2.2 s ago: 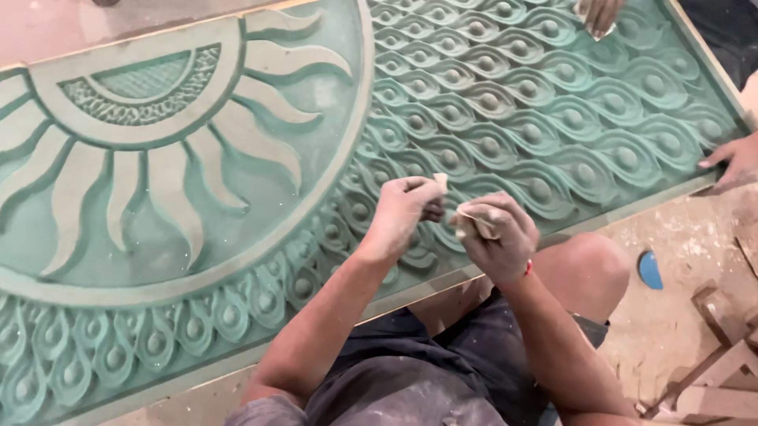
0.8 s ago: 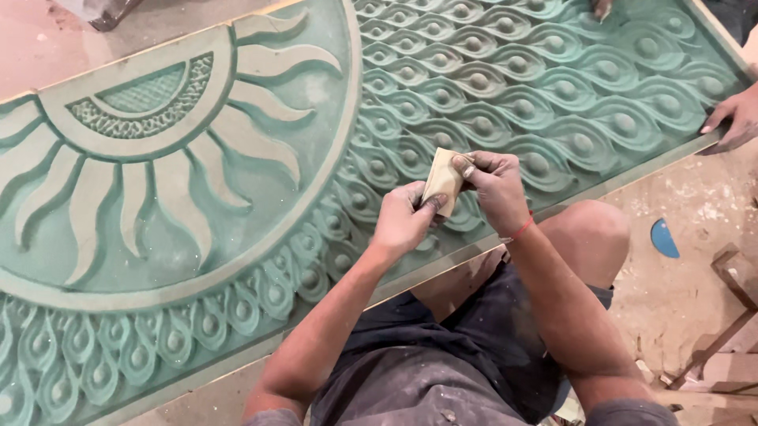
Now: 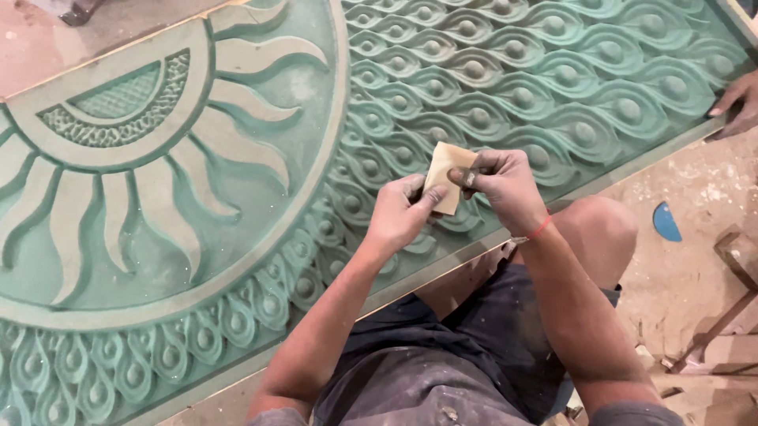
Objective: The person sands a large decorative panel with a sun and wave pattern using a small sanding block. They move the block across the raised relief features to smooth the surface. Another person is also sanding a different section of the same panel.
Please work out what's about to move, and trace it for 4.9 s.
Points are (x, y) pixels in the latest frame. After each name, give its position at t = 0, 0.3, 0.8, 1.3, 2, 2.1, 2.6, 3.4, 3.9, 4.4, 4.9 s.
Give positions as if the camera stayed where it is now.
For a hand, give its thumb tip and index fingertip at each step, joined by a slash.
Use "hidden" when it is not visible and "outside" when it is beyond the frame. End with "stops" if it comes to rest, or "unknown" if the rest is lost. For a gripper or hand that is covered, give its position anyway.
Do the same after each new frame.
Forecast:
folded beige sandpaper: (448, 176) (436, 169) (429, 182) (445, 199) (433, 162) (434, 162) (421, 187) (423, 183) (423, 170) (431, 199) (462, 164)
left hand: (444, 188)/(443, 196) (431, 179)/(438, 187) (429, 191)/(424, 192) (428, 191)/(438, 184) (415, 170)/(418, 176) (415, 165)/(416, 173) (397, 159)/(401, 175) (399, 156)/(403, 171) (391, 153)/(400, 161) (403, 187)/(407, 185) (356, 136)/(340, 117)
right hand: (452, 172)/(464, 181) (440, 180)/(444, 183) (449, 181)/(443, 185) (461, 185)/(459, 191) (442, 194)/(435, 186) (443, 196)/(438, 185) (430, 210)/(424, 197) (441, 169)/(438, 175) (429, 186)/(424, 180) (457, 172)/(419, 191) (456, 162)/(455, 155)

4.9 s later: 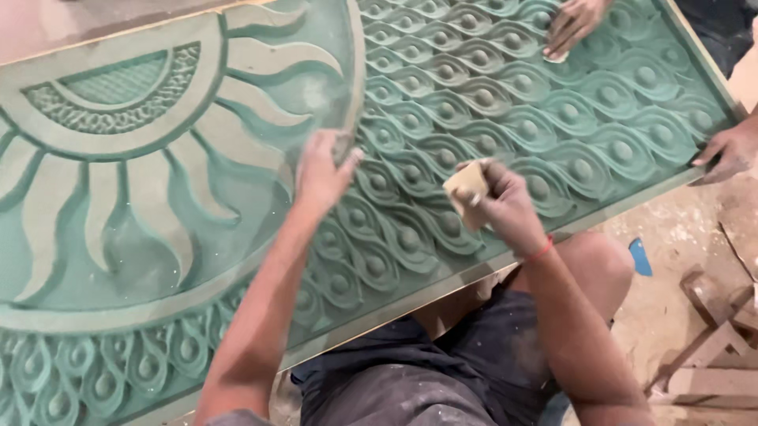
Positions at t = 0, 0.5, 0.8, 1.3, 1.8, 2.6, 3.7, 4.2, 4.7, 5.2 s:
folded beige sandpaper: (467, 191) (501, 119) (474, 94) (470, 97) (443, 95) (438, 102) (484, 124) (440, 99) (486, 121) (451, 126)
left hand: (362, 152)/(347, 132) (363, 142)/(336, 116) (363, 143)/(336, 117) (361, 146)/(334, 120) stops
right hand: (462, 188)/(460, 181) (497, 104)/(499, 104) (470, 95)/(482, 85) (467, 106)/(476, 84) (444, 95)/(452, 92) (439, 101)/(436, 96) (473, 120)/(479, 110) (441, 98)/(441, 93) (476, 122)/(480, 113) (457, 126)/(453, 124)

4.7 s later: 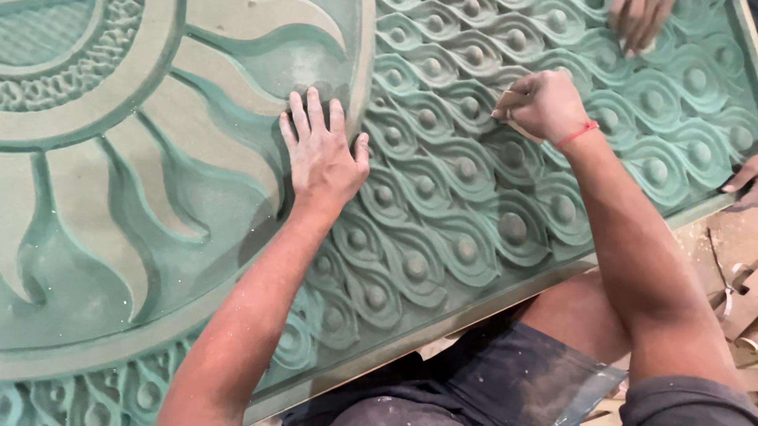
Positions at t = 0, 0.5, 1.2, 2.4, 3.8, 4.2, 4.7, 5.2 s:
folded beige sandpaper: (513, 112) (474, 118) (456, 96) (448, 84) (474, 83) (497, 108) (462, 109) (439, 45)
right hand: (501, 112)/(507, 101) (481, 120)/(477, 116) (449, 104)/(455, 94) (446, 89)/(441, 84) (472, 79)/(476, 80) (491, 117)/(486, 113) (462, 111)/(453, 109) (443, 46)/(441, 49)

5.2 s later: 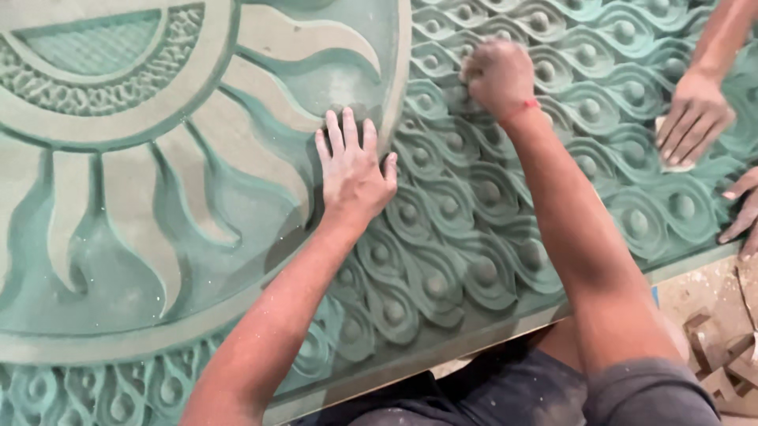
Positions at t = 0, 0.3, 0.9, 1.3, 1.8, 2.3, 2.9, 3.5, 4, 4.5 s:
folded beige sandpaper: (469, 71) (480, 74) (455, 72) (469, 83) (491, 91) (491, 92) (472, 65) (485, 98) (482, 111) (446, 84)
right hand: (472, 72)/(470, 74) (473, 76)/(471, 78) (456, 74)/(447, 75) (474, 75)/(470, 74) (481, 88)/(484, 76) (487, 74)/(493, 75) (469, 67)/(474, 66) (498, 100)/(482, 97) (485, 113)/(469, 109) (458, 95)/(449, 90)

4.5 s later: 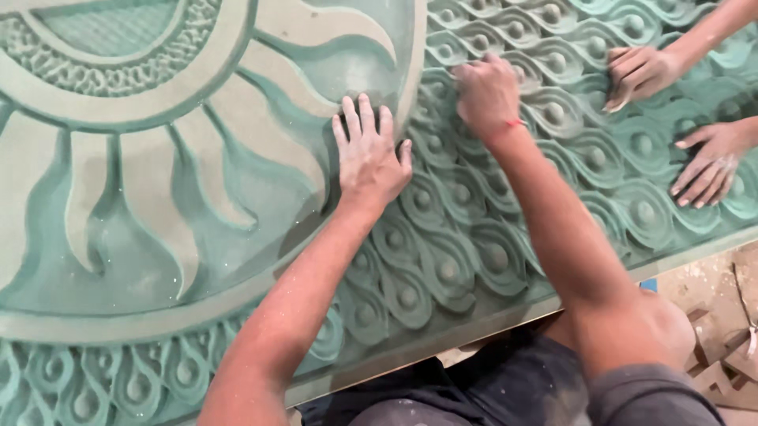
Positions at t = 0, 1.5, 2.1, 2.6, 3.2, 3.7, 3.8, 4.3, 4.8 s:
folded beige sandpaper: (457, 73) (496, 91) (467, 92) (458, 72) (470, 89) (477, 91) (478, 95) (487, 96) (484, 77)
right hand: (469, 84)/(460, 80) (510, 104)/(499, 100) (482, 103)/(474, 96) (470, 75)/(466, 72) (473, 86)/(474, 83) (487, 100)/(481, 97) (487, 105)/(486, 102) (493, 103)/(485, 100) (496, 82)/(486, 82)

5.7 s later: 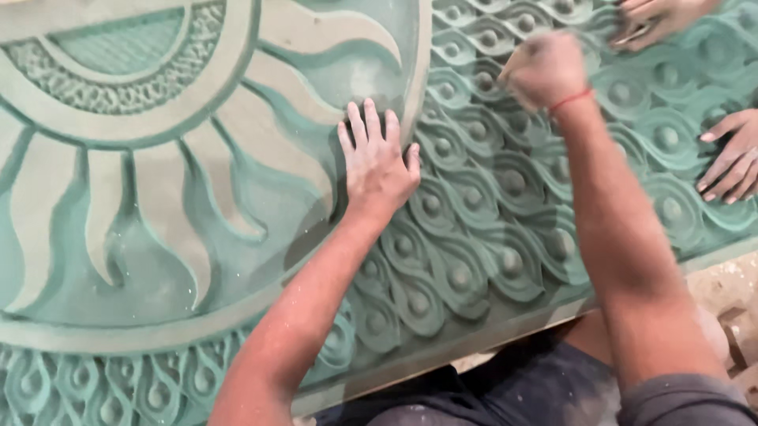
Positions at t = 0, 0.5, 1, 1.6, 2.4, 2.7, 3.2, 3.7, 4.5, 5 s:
folded beige sandpaper: (515, 85) (507, 77) (506, 88) (488, 65) (506, 75) (508, 90) (536, 82) (518, 93) (494, 52) (517, 84)
right hand: (508, 70)/(512, 61) (501, 79)/(510, 61) (504, 64)/(508, 69) (489, 63)/(483, 67) (498, 67)/(505, 57) (502, 89)/(517, 68) (536, 76)/(535, 57) (512, 83)/(519, 67) (499, 60)/(495, 44) (520, 87)/(515, 88)

